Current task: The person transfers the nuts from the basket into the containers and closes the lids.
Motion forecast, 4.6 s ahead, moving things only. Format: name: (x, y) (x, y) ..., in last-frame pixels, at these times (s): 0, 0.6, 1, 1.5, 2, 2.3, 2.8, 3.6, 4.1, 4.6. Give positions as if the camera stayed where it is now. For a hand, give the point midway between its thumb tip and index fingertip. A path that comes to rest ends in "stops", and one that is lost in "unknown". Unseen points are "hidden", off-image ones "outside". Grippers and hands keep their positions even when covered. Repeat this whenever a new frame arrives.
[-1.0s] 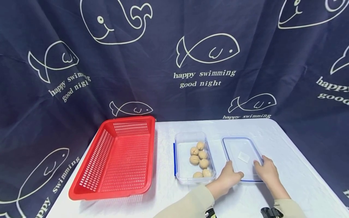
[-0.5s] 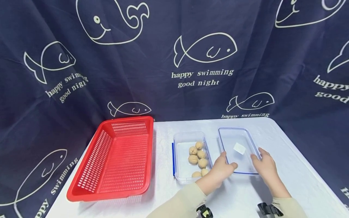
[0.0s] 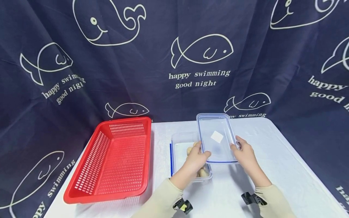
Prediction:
clear plastic lid with blue rim: (217, 137) (198, 130) (196, 129) (195, 126) (195, 137) (195, 145) (191, 152) (191, 155) stops
left hand: (209, 147) (186, 142) (183, 140) (178, 136) (172, 137) (177, 143) (177, 149) (176, 152) (174, 155) (175, 155)
right hand: (239, 141) (220, 133) (218, 128) (222, 127) (218, 131) (213, 136) (207, 146) (207, 147) (209, 152) (210, 153)

